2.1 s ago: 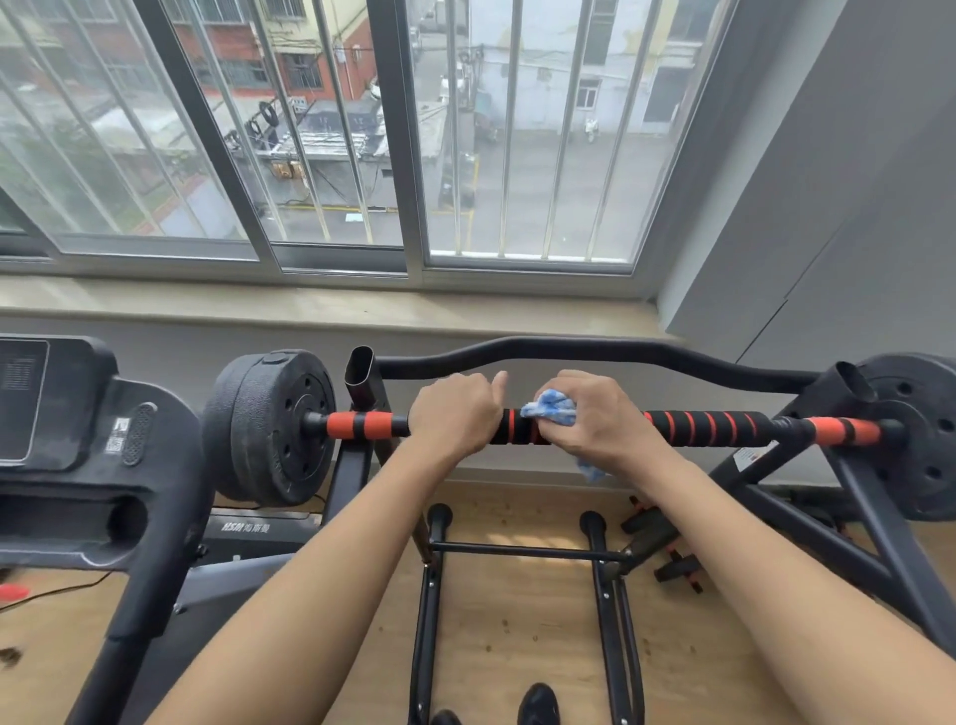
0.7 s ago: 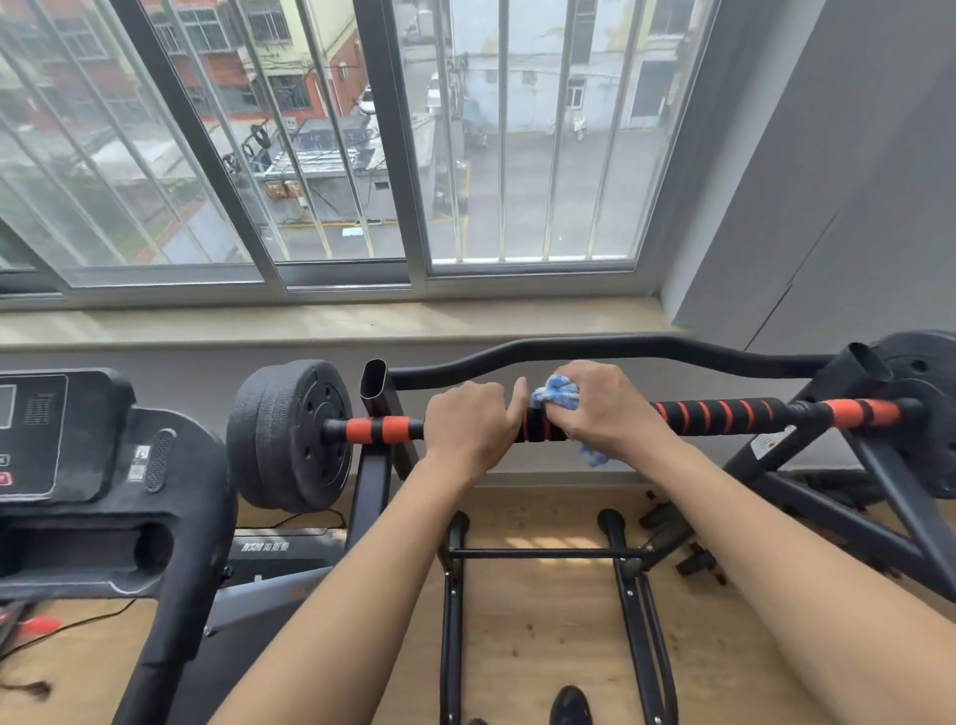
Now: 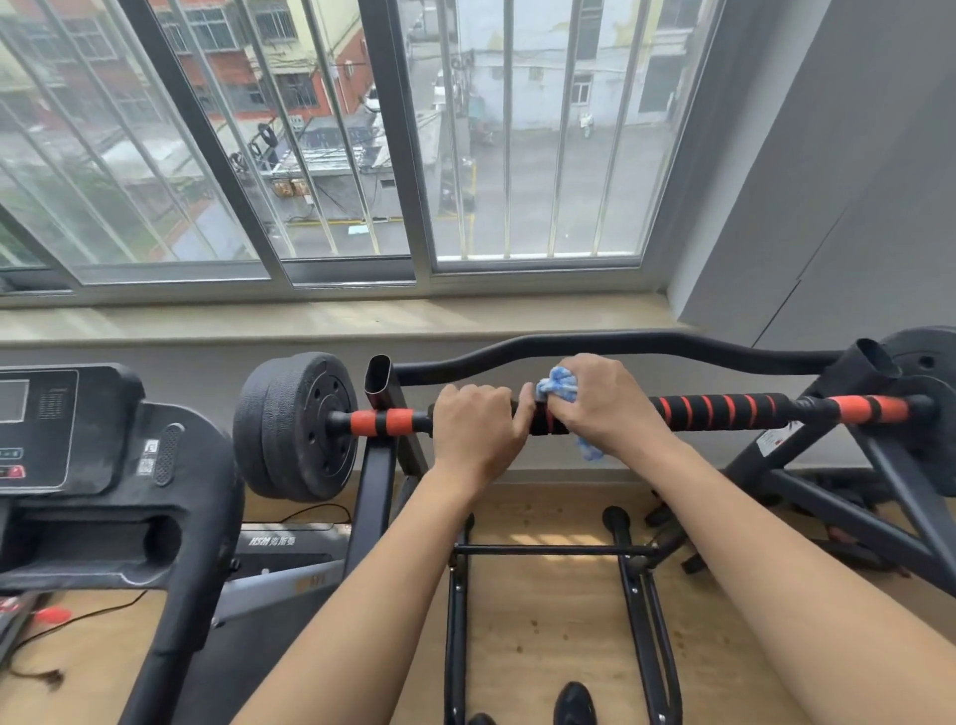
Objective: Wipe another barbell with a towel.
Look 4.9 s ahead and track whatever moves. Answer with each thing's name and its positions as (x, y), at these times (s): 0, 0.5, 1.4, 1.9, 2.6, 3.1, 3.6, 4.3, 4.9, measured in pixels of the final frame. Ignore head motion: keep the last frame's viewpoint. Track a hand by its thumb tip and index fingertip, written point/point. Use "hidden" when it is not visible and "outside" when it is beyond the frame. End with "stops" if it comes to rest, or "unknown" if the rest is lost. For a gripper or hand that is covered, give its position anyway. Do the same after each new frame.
blue and white towel: (560, 386) (562, 408) (580, 398) (580, 405) (582, 405) (574, 402) stops
left hand: (525, 386)/(495, 430) (515, 382)/(500, 424) (513, 396)/(504, 425) (525, 389)/(505, 410) (527, 378)/(510, 403) (528, 399)/(513, 399) (522, 375)/(505, 415) (526, 386)/(503, 423) (519, 375)/(506, 413)
right hand: (550, 392)/(569, 400) (552, 417)/(560, 419) (564, 404)/(568, 397) (572, 412)/(571, 402) (570, 415)/(575, 405) (567, 403)/(577, 405) stops

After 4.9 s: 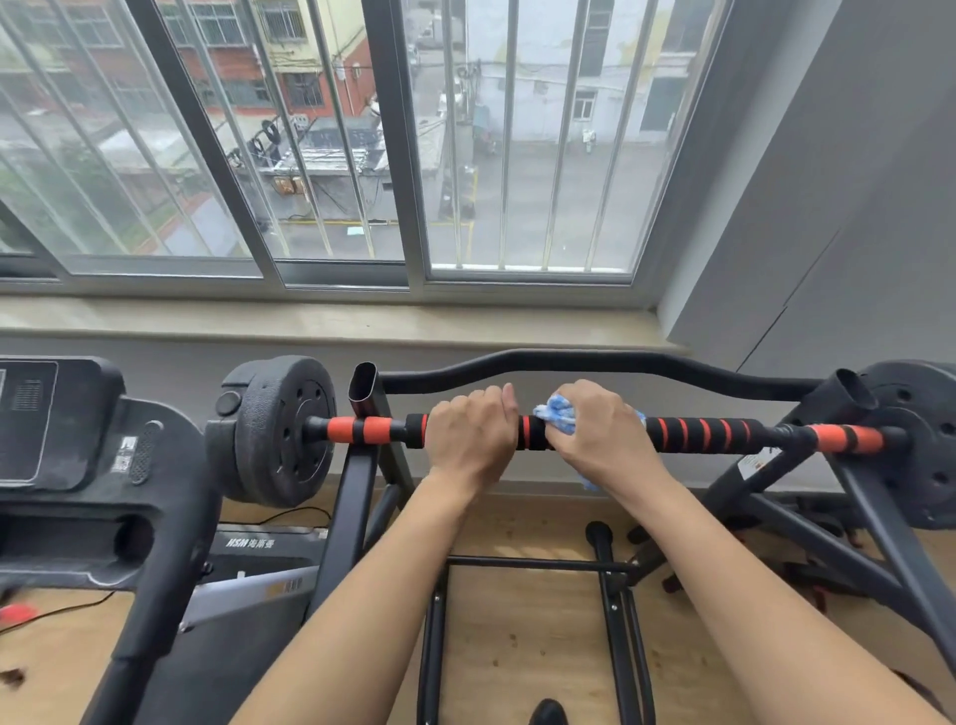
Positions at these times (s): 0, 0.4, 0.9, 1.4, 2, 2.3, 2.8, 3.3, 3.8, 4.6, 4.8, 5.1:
blue and white towel: (557, 414) (553, 404) (574, 423) (576, 412) (572, 414) (574, 420) (576, 421) (572, 428) (571, 426) (600, 416) stops
left hand: (505, 387)/(490, 424) (508, 393)/(495, 425) (502, 393)/(498, 387) (519, 392)/(508, 424) (531, 390)/(509, 423) (543, 376)/(502, 413) (537, 384)/(510, 417) (527, 393)/(507, 407) (527, 394)/(508, 425) (551, 401)/(533, 424) (535, 407)/(529, 409) (551, 407)/(530, 426)
right hand: (549, 419)/(559, 421) (547, 410)/(563, 418) (563, 426)/(566, 423) (567, 417)/(574, 417) (564, 418)/(574, 412) (564, 424)/(574, 416) (569, 425)/(577, 419) (569, 431)/(573, 423) (568, 428)/(573, 420) (587, 418)/(591, 414) (588, 430)/(591, 419) (587, 426)/(591, 416)

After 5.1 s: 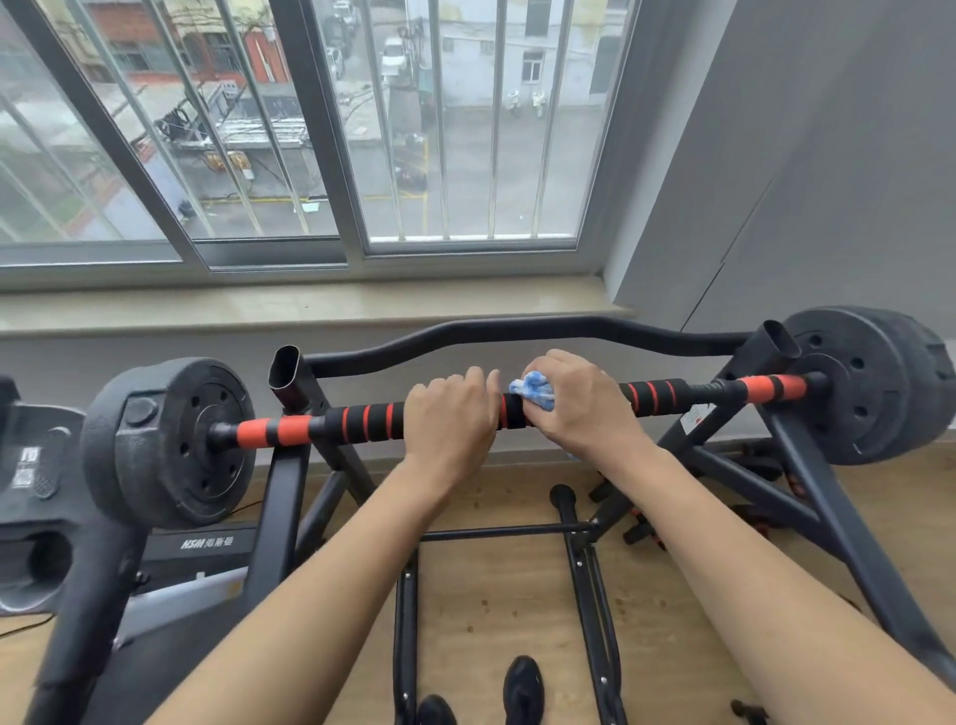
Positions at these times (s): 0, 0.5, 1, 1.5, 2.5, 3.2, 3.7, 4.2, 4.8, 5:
blue and white towel: (533, 390) (538, 403) (534, 405) (529, 399) (601, 455) (603, 407) (621, 423) (644, 433) (665, 445) (656, 442)
left hand: (488, 380)/(470, 400) (490, 372)/(464, 412) (469, 369)/(462, 378) (493, 356)/(461, 398) (524, 396)/(526, 406) (551, 363)/(582, 375) (623, 405)/(606, 387) (611, 385)/(610, 378) (657, 415)/(628, 379) (638, 413)/(641, 358)
right hand: (525, 397)/(529, 386) (528, 407)/(532, 395) (529, 411)/(531, 399) (527, 403)/(530, 388) (612, 385)/(586, 395) (644, 391)/(633, 354) (641, 394)/(630, 367) (675, 392)/(681, 355) (640, 436)/(616, 405) (642, 438)/(630, 419)

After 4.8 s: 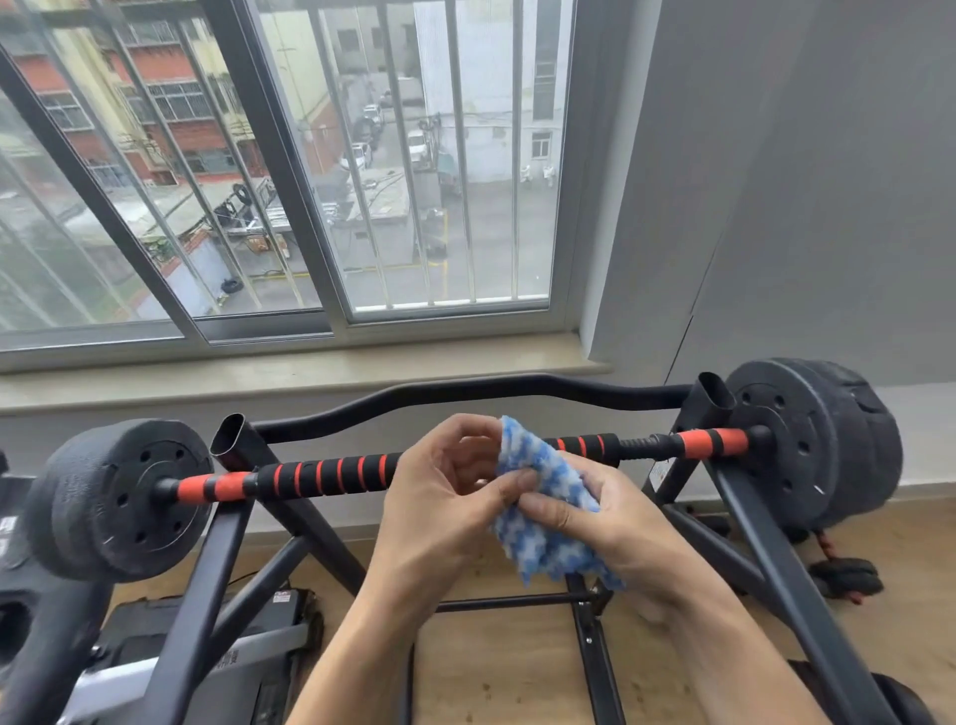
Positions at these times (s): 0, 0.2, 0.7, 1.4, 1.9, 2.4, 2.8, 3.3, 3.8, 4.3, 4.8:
blue and white towel: (547, 505) (537, 502) (532, 506) (462, 453) (465, 471) (459, 467) (467, 462) (464, 465) (458, 467) (461, 479) (482, 435)
left hand: (535, 474)/(510, 439) (519, 473)/(513, 418) (528, 466)/(503, 465) (442, 474)/(431, 448) (431, 471)/(420, 456) (407, 441)/(405, 456) (415, 423)/(401, 452) (405, 436)/(402, 441) (395, 451)/(394, 454) (404, 444)/(403, 451) (428, 438)/(418, 464)
right hand: (519, 496)/(508, 464) (522, 498)/(524, 479) (515, 477)/(504, 462) (463, 469)/(456, 433) (460, 478)/(451, 451) (462, 475)/(442, 452) (462, 473)/(446, 449) (462, 477)/(444, 455) (462, 480)/(442, 460) (466, 491)/(441, 472) (473, 450)/(464, 433)

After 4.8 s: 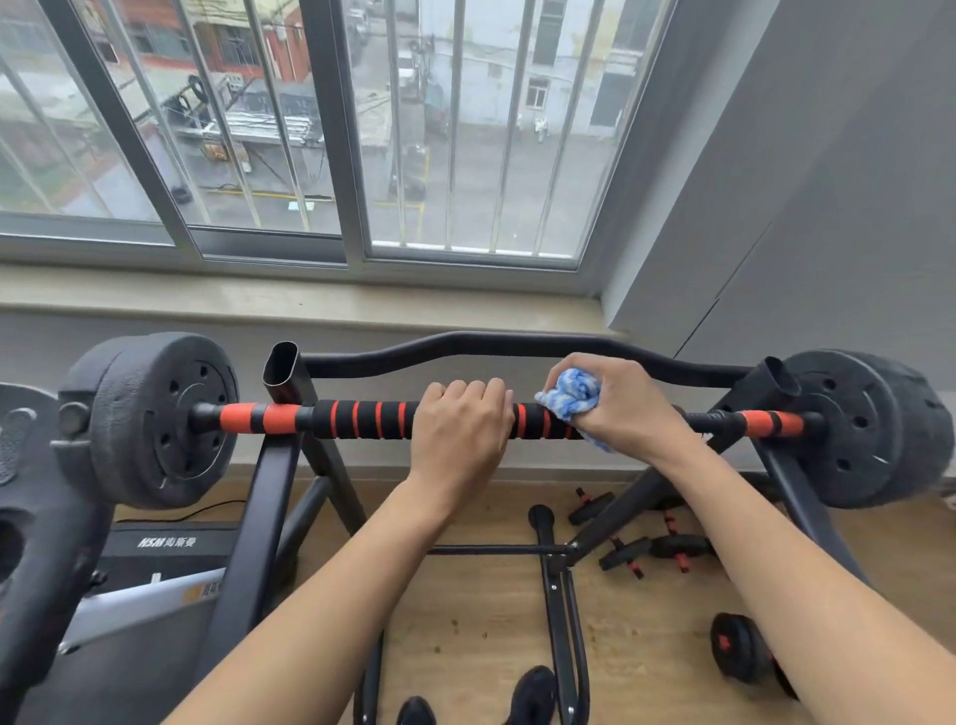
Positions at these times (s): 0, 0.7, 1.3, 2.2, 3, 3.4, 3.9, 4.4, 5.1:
blue and white towel: (571, 395) (577, 404) (570, 394) (561, 409) (563, 427) (562, 413) (562, 423) (593, 397) (588, 415)
left hand: (504, 392)/(488, 416) (498, 388)/(485, 400) (515, 381)/(477, 394) (511, 423)/(473, 414) (501, 399)/(465, 410) (518, 429)/(472, 418) (516, 400)/(472, 425) (532, 431)/(501, 410) (540, 400)/(509, 422)
right hand: (557, 408)/(552, 391) (568, 421)/(555, 401) (561, 415)/(555, 399) (565, 423)/(549, 404) (558, 440)/(549, 421) (562, 422)/(553, 406) (557, 435)/(549, 417) (583, 416)/(577, 397) (578, 429)/(572, 409)

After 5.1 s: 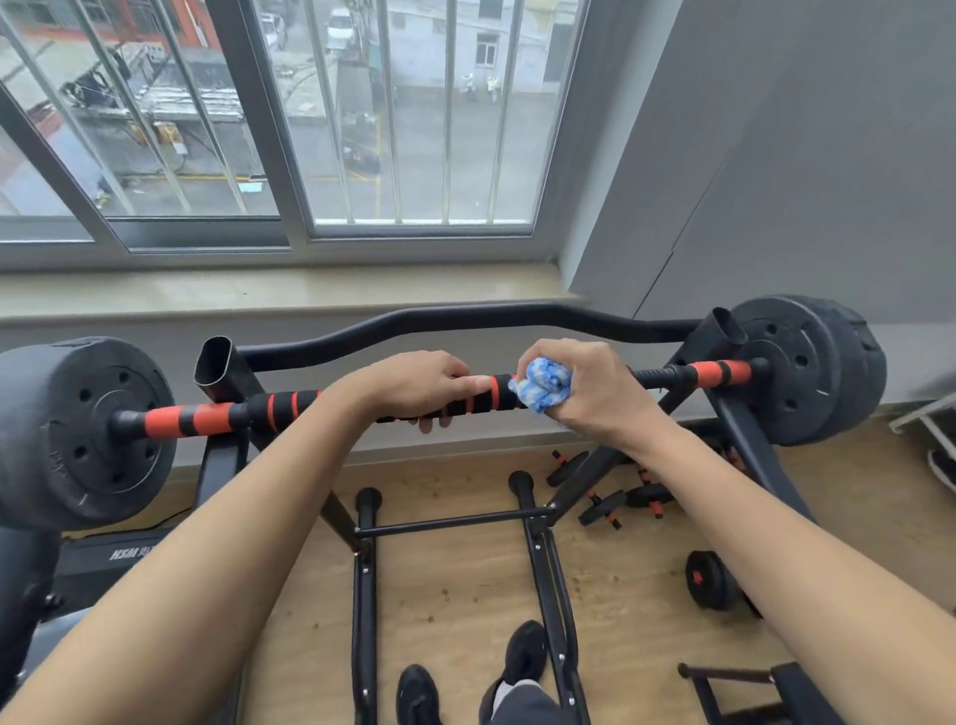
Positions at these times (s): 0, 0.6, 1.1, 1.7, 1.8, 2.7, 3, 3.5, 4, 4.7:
blue and white towel: (541, 384) (536, 388) (533, 373) (534, 382) (532, 378) (520, 387) (520, 398) (575, 398) (551, 385) (550, 381)
left hand: (492, 373)/(465, 399) (473, 397)/(440, 381) (468, 407)/(429, 394) (476, 385)/(435, 389) (487, 423)/(442, 395) (478, 399)/(442, 390) (474, 380)/(445, 400) (480, 371)/(458, 377) (504, 392)/(468, 389) (495, 369)/(456, 386)
right hand: (532, 400)/(524, 380) (532, 400)/(523, 383) (531, 390)/(522, 368) (529, 394)/(522, 376) (527, 392)/(522, 374) (528, 398)/(516, 370) (531, 408)/(514, 382) (567, 410)/(560, 379) (549, 398)/(540, 375) (546, 396)/(538, 376)

